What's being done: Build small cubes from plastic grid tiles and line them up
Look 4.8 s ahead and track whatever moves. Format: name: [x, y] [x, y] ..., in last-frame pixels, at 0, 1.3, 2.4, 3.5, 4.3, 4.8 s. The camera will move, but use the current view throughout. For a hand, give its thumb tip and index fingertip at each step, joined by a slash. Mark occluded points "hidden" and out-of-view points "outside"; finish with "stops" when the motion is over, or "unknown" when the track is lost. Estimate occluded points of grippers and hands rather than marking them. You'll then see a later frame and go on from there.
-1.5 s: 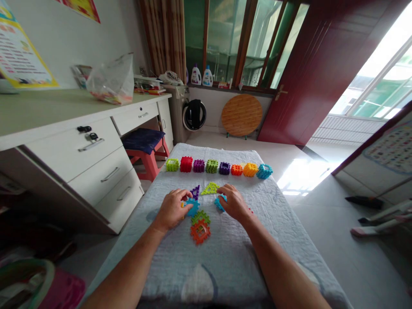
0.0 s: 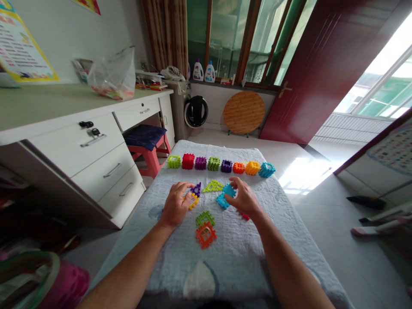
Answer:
blue square grid tile: [223, 201] [224, 198] [271, 164] hidden hidden hidden
blue square grid tile: [229, 191] [226, 195] [271, 162] hidden hidden hidden
orange square grid tile: [206, 235] [206, 235] [206, 235] [206, 235] [210, 224] [215, 209]
purple square grid tile: [170, 211] [170, 211] [170, 211] [177, 208] [187, 199] [187, 200]
left hand: [189, 193]/[195, 188] [192, 195]/[196, 190] [185, 195]/[189, 192] [182, 220]/[185, 197] [194, 201]/[193, 190] [193, 206]/[193, 192]
right hand: [226, 197]/[227, 182] [222, 203]/[225, 186] [271, 167]/[271, 160] [221, 216]/[219, 201] [214, 218]/[210, 215] [219, 207]/[213, 203]

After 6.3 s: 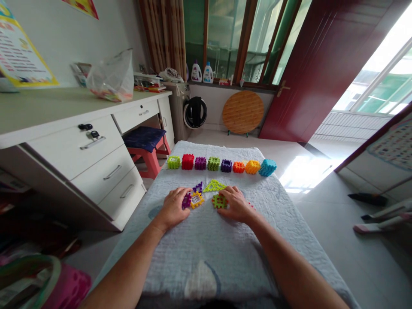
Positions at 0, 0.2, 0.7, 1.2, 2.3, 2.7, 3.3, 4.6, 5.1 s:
green square grid tile: [219, 202] [219, 200] [217, 159] [214, 159] [214, 159] [214, 159] [214, 159] hidden hidden
purple square grid tile: [187, 200] [186, 200] [186, 199] [187, 199] [185, 194] [195, 195] [198, 180] [200, 158] [200, 158]
yellow square grid tile: [196, 200] [196, 200] [196, 200] [196, 200] [196, 200] [195, 199] [194, 199] [194, 198] [207, 204]
left hand: [186, 208]/[193, 191] [185, 207]/[192, 191] [188, 206]/[191, 191] [186, 206]/[190, 189] [187, 200]/[188, 184] [198, 204]/[191, 180] [192, 196]/[188, 180] [192, 208]/[192, 190] [204, 212]/[203, 191]
right hand: [220, 211]/[218, 196] [219, 208]/[218, 194] [215, 165]/[217, 155] [215, 163]/[216, 152] [222, 187]/[219, 180] [200, 204]/[194, 189] [201, 188]/[197, 175] [208, 167]/[206, 158] [208, 215]/[201, 196]

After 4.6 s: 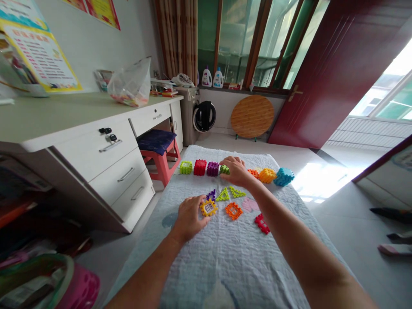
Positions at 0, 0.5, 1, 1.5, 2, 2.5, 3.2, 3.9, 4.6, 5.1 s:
orange square grid tile: [234, 210] [234, 210] [234, 210] [234, 210] [234, 210] [234, 210] [234, 210] [234, 210] [235, 209] [244, 210]
red square grid tile: [263, 223] [263, 223] [263, 223] [263, 223] [269, 225] [261, 212] [230, 171] [201, 162] stops
yellow square grid tile: [209, 208] [224, 215] [237, 207] [270, 170] [272, 171] [272, 171] hidden hidden hidden hidden
left hand: [206, 217]/[206, 198] [220, 224]/[218, 201] [220, 221]/[218, 201] [213, 213]/[214, 201] [209, 209]/[210, 200] stops
right hand: [223, 174]/[220, 165] [225, 227]/[217, 206] [238, 212]/[231, 197] [274, 174]/[269, 166] [262, 215]/[261, 202] [258, 220]/[253, 201] [227, 178]/[225, 168] [200, 167]/[201, 158] [235, 216]/[235, 213] [247, 209]/[245, 201]

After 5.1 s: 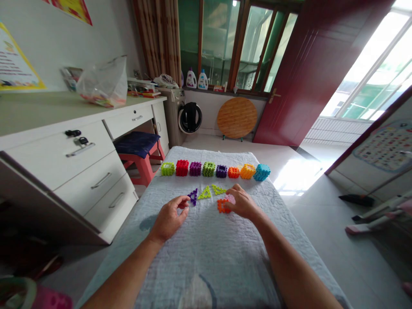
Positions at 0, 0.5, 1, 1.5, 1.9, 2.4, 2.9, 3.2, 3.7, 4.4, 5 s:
orange square grid tile: [224, 206] [230, 191] [234, 168] [234, 169] [234, 169] hidden hidden hidden hidden hidden hidden
lime triangular grid tile: [205, 193] [205, 193] [205, 193] [205, 193] [205, 193] [207, 194] [212, 192] [213, 200] [212, 198] [211, 203] [212, 199]
lime triangular grid tile: [218, 191] [218, 191] [218, 191] [218, 191] [215, 188] [220, 191] [222, 189] [218, 197] [216, 199] [214, 202] [214, 198]
left hand: [187, 208]/[190, 200] [188, 209]/[191, 200] [187, 208]/[190, 200] [187, 209]/[191, 200] [186, 209]/[190, 201] [203, 201]/[207, 192] [208, 194]/[211, 191] [208, 201]/[212, 198] [209, 198]/[212, 194] [210, 206]/[212, 202] [210, 206]/[207, 204]
right hand: [227, 204]/[225, 197] [231, 198]/[229, 188] [238, 173]/[235, 169] [225, 185]/[224, 180] [220, 190]/[219, 193] [225, 192]/[222, 187] [227, 192]/[224, 184] [222, 197]/[215, 191] [215, 205]/[211, 191] [216, 207]/[213, 202] [215, 205]/[215, 200]

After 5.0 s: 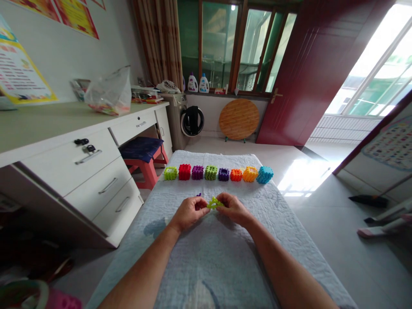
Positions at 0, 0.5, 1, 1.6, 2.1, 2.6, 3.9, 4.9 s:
lime triangular grid tile: [214, 203] [184, 178] [168, 169] [171, 170] [172, 171] [171, 170] hidden hidden
lime triangular grid tile: [216, 203] [186, 177] [169, 168] [172, 169] [173, 170] [172, 170] hidden hidden
dark purple triangular grid tile: [199, 195] [199, 195] [199, 195] [199, 195] [199, 195] [196, 200] [193, 195] [199, 169]
left hand: [211, 210]/[209, 209] [184, 186]/[181, 186] [171, 169]/[167, 174] [174, 169]/[170, 174] [169, 169]/[170, 174] [197, 201]/[194, 193] [188, 201]/[186, 203] [198, 173]/[195, 176]
right hand: [217, 209]/[217, 204] [221, 203]/[219, 196] [220, 206]/[218, 200] stops

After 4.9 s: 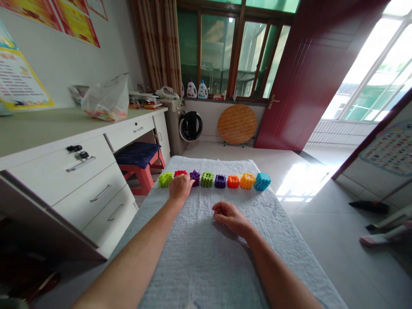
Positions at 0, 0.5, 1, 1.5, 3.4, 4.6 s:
dark purple triangular grid tile: [194, 176] [193, 175] [193, 175] [194, 175] [221, 177] [221, 177]
left hand: [194, 181]/[191, 183] [193, 210]/[190, 213] [190, 189]/[190, 184] [190, 178]/[189, 181] [212, 193]/[211, 195] [187, 211]/[189, 209]

